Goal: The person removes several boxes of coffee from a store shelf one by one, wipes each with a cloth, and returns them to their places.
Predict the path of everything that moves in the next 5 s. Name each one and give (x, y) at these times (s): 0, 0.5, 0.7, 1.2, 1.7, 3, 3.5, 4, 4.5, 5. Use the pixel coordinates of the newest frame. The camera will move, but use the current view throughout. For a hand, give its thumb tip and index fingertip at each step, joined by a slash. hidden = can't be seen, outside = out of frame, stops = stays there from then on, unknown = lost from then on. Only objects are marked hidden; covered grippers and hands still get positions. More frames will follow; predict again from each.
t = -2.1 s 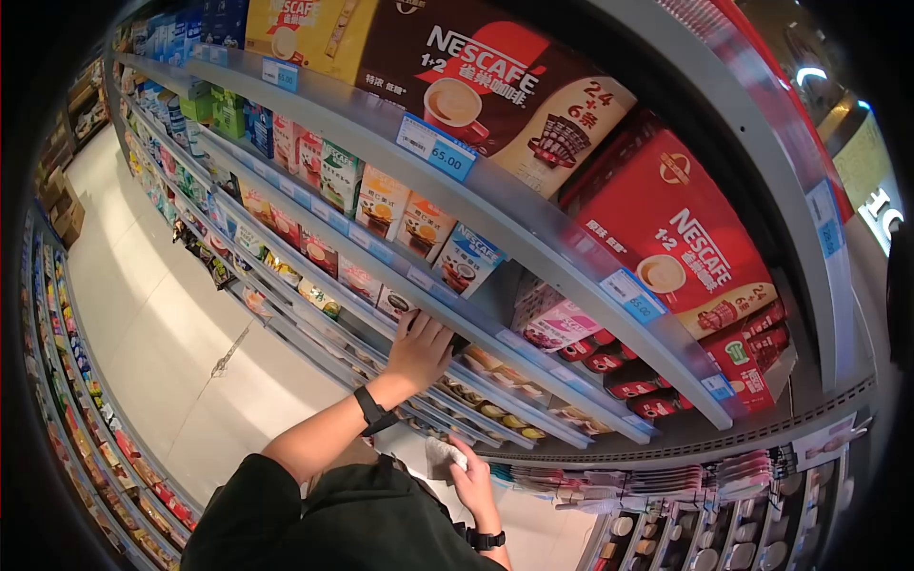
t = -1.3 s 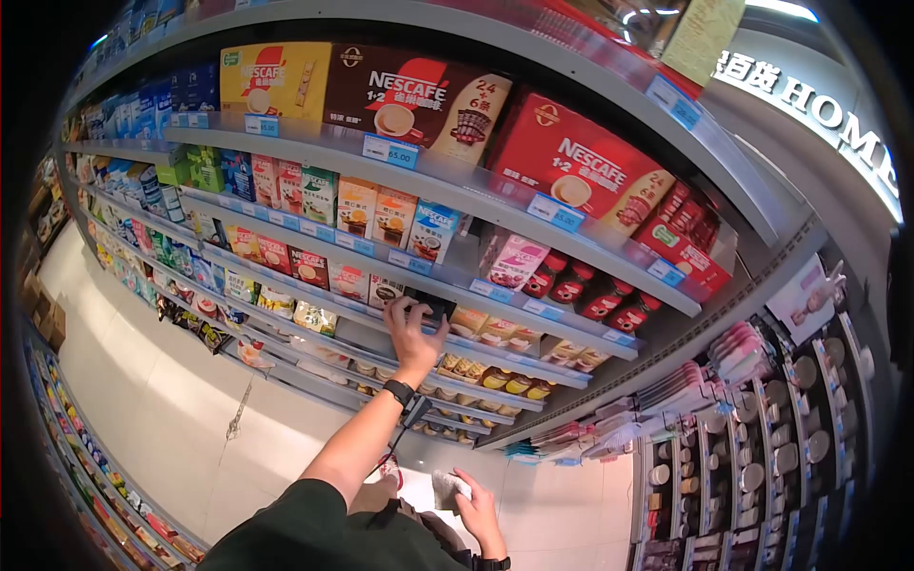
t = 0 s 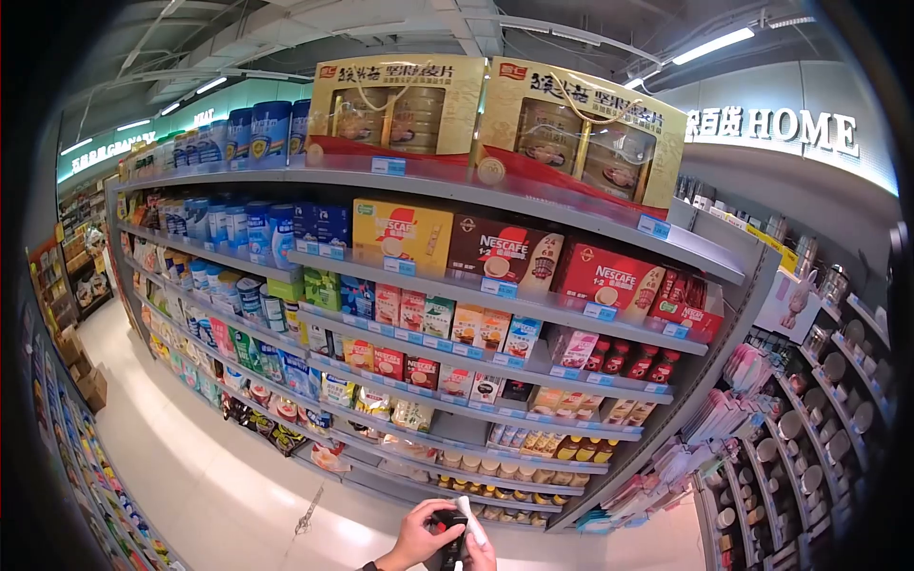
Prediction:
black Nescafe coffee box: (448, 540) (408, 567) (404, 570) outside outside (414, 558) (417, 534) (467, 495) (548, 496) (530, 457)
white cloth: (470, 521) (456, 538) (450, 546) (433, 566) outside outside (451, 570) (499, 531) (581, 498) (549, 469)
left hand: (462, 528)/(455, 510) (409, 561)/(408, 540) outside/(393, 552) outside/(415, 562) outside/(402, 552) (410, 547)/(401, 520) (433, 549)/(412, 505) (452, 504)/(486, 497) (556, 532)/(529, 476) (525, 460)/(514, 448)
right hand: (471, 534)/(463, 514) outside/(417, 568) outside/(423, 564) outside/(430, 553) outside outside/(454, 560) outside/(453, 552) (479, 557)/(488, 517) (588, 497)/(567, 469) (537, 480)/(551, 451)

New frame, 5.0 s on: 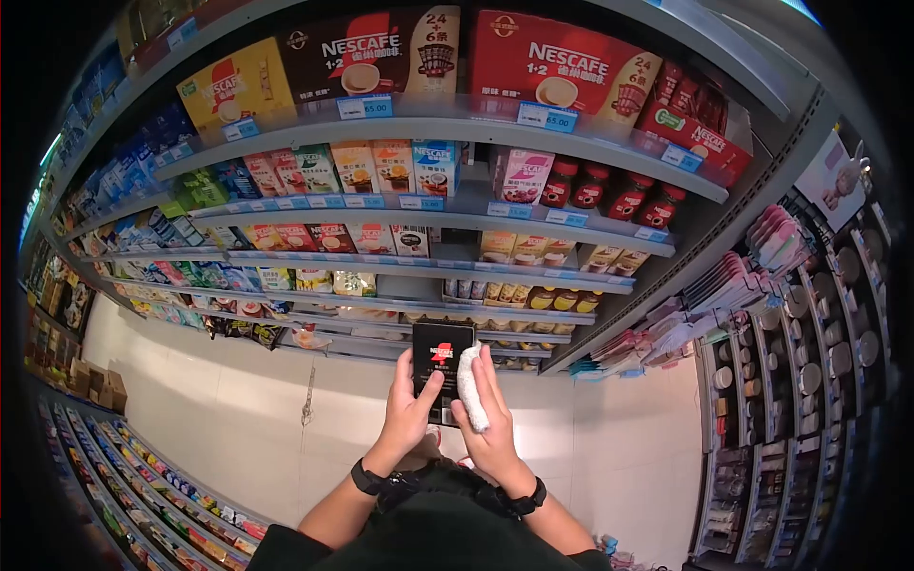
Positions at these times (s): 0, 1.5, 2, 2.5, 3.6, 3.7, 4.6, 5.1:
black Nescafe coffee box: (441, 370) (466, 266) hidden hidden hidden (457, 241) stops
red and white coffee box: (411, 241) hidden hidden hidden (402, 301) (398, 326) (379, 431) (336, 486)
white cloth: (471, 388) (466, 294) (473, 272) (453, 277) (418, 330) (419, 344) (390, 454) (364, 483)
left hand: (438, 371)/(429, 346) (431, 259)/(436, 236) (421, 240)/(417, 231) (409, 240)/(398, 235) (371, 293)/(387, 260) (380, 310)/(410, 293) (346, 419)/(375, 388) (330, 494)/(317, 454)
right hand: (453, 406)/(474, 357) (471, 274)/(484, 252) (470, 260)/(483, 249) (451, 267)/(457, 246) (415, 309)/(423, 289) (416, 318)/(423, 301) (391, 482)/(375, 451) (355, 486)/(347, 466)

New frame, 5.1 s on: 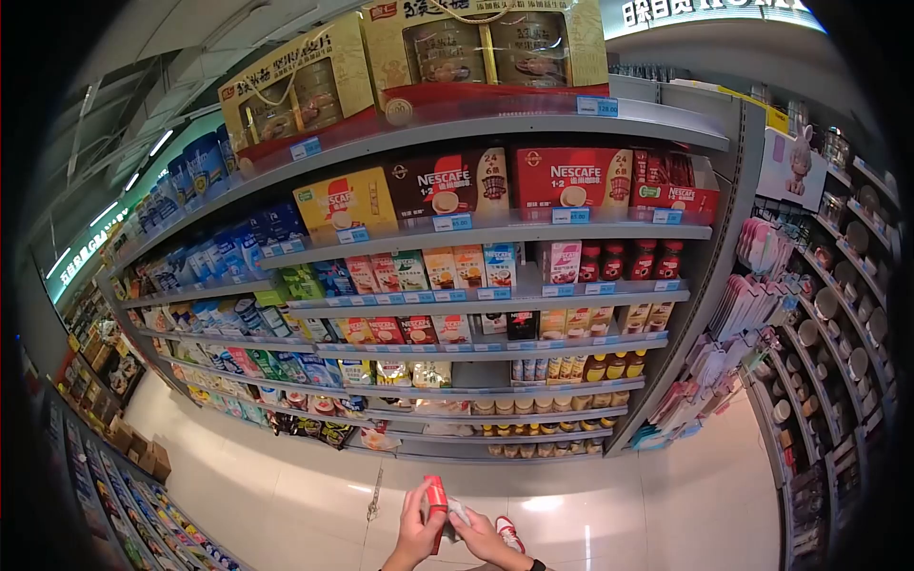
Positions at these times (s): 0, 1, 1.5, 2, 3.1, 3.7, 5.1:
red and white coffee box: (434, 511) (413, 460) (415, 444) (405, 447) (462, 452) (472, 456) (469, 441)
white cloth: (457, 515) (475, 461) (475, 449) (475, 468) (480, 426) (504, 416) (494, 394)
left hand: (432, 509)/(421, 480) (418, 450)/(391, 430) (434, 453)/(387, 441) (431, 460)/(382, 448) (469, 462)/(458, 438) (466, 480)/(465, 453) (479, 484)/(433, 434)
right hand: (449, 516)/(440, 502) (480, 463)/(472, 456) (483, 446)/(472, 442) (484, 453)/(471, 458) (487, 440)/(476, 422) (522, 411)/(508, 412) (499, 408)/(495, 395)

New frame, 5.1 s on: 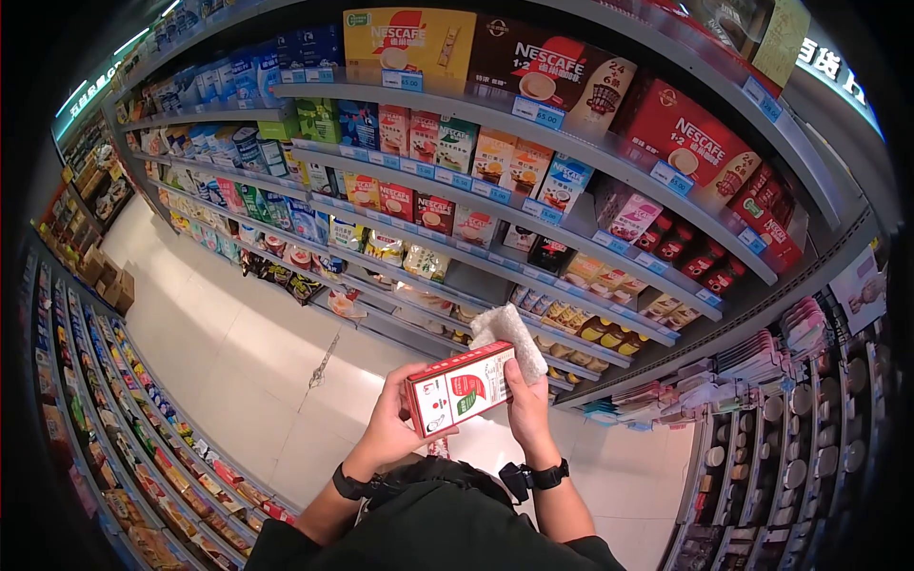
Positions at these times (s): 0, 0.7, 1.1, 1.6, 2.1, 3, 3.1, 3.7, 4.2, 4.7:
red and white coffee box: (461, 388) (442, 392) (485, 390) (495, 333) (493, 330) (510, 254) (512, 251) hidden hidden hidden
white cloth: (508, 338) (480, 364) (531, 422) (535, 370) (502, 371) (537, 261) (539, 259) (536, 253) (511, 255) (501, 235)
left hand: (456, 443)/(424, 370) (449, 399)/(447, 376) (468, 397)/(477, 381) (481, 345)/(456, 295) (466, 336)/(477, 324) (496, 248)/(495, 234) (496, 244)/(494, 232) (463, 236)/(464, 228) (456, 238)/(453, 216) (456, 244)/(455, 216)
right hand: (510, 360)/(507, 338) (493, 393)/(479, 359) (539, 380)/(528, 368) (525, 356)/(531, 332) (497, 340)/(511, 314) (529, 262)/(536, 253) (532, 256)/(539, 252) (531, 247)/(535, 247) (504, 252)/(510, 250) (491, 235)/(498, 224)

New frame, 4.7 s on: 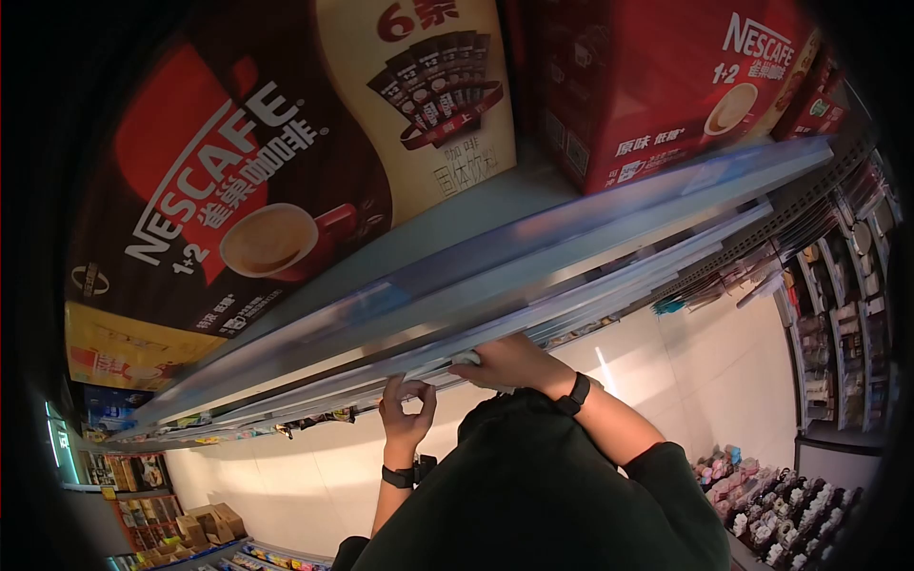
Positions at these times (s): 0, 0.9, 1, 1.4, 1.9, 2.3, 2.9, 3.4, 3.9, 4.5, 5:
light grey Nescafe coffee box: hidden (476, 458) (475, 467) (488, 501) (518, 545) (556, 557) (717, 513) (674, 521) (665, 527) (559, 563) outside
white cloth: (467, 360) (540, 462) (544, 474) (533, 446) (541, 569) outside (714, 461) (692, 489) (671, 487) (562, 511) (442, 551)
left hand: (429, 387)/(398, 371) (425, 489)/(447, 428) (429, 496)/(451, 439) (467, 534)/(492, 475) outside/(524, 506) outside/(555, 530) (725, 507)/(700, 515) (691, 521)/(639, 535) (665, 531)/(639, 529) (554, 566)/(532, 558) outside
right hand: (457, 373)/(452, 346) (507, 460)/(485, 431) (505, 469)/(482, 441) (532, 459)/(538, 422) outside/(534, 567) outside (705, 468)/(686, 466) (699, 498)/(683, 494) (670, 506)/(659, 484) (563, 530)/(549, 500) (459, 570)/(441, 548)

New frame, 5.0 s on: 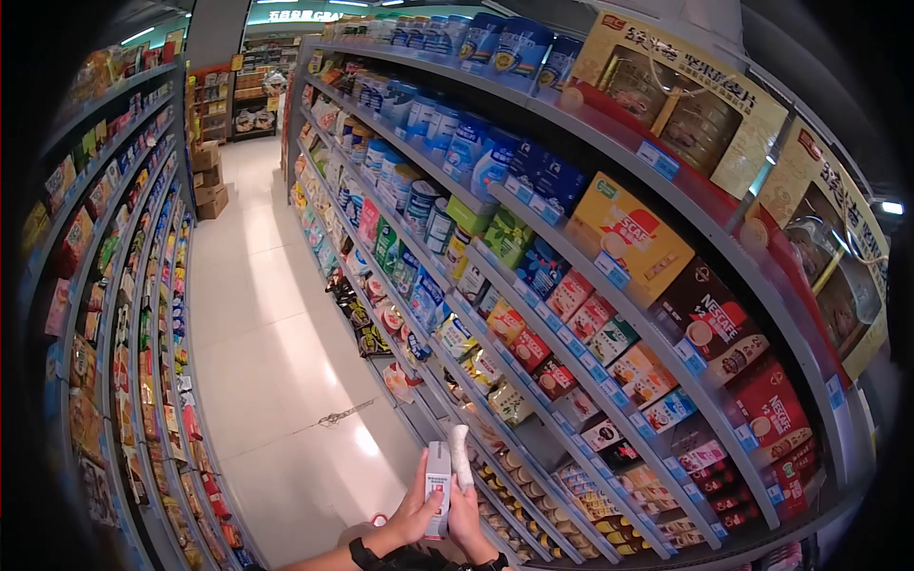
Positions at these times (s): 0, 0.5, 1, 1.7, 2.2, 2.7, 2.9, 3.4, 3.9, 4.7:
light grey Nescafe coffee box: (437, 488) (376, 445) (379, 414) (453, 468) (495, 444) (589, 430) (593, 420) hidden hidden (585, 396)
white cloth: (461, 457) (406, 454) (421, 430) (464, 466) (512, 446) (577, 469) (581, 459) (581, 447) (558, 448) (489, 498)
left hand: (437, 488)/(425, 452) (370, 443)/(347, 414) (385, 403)/(365, 392) (479, 485)/(474, 473) (491, 455)/(483, 436) (571, 435)/(583, 424) (568, 420)/(586, 412) (571, 395)/(574, 381) (546, 381)/(556, 360) (546, 382)/(559, 360)
right hand: (448, 477)/(449, 457) (391, 456)/(380, 443) (421, 447)/(422, 422) (469, 503)/(463, 477) (522, 466)/(516, 444) (582, 455)/(587, 432) (588, 446)/(595, 428) (585, 437)/(600, 423) (566, 438)/(585, 429) (511, 489)/(528, 489)

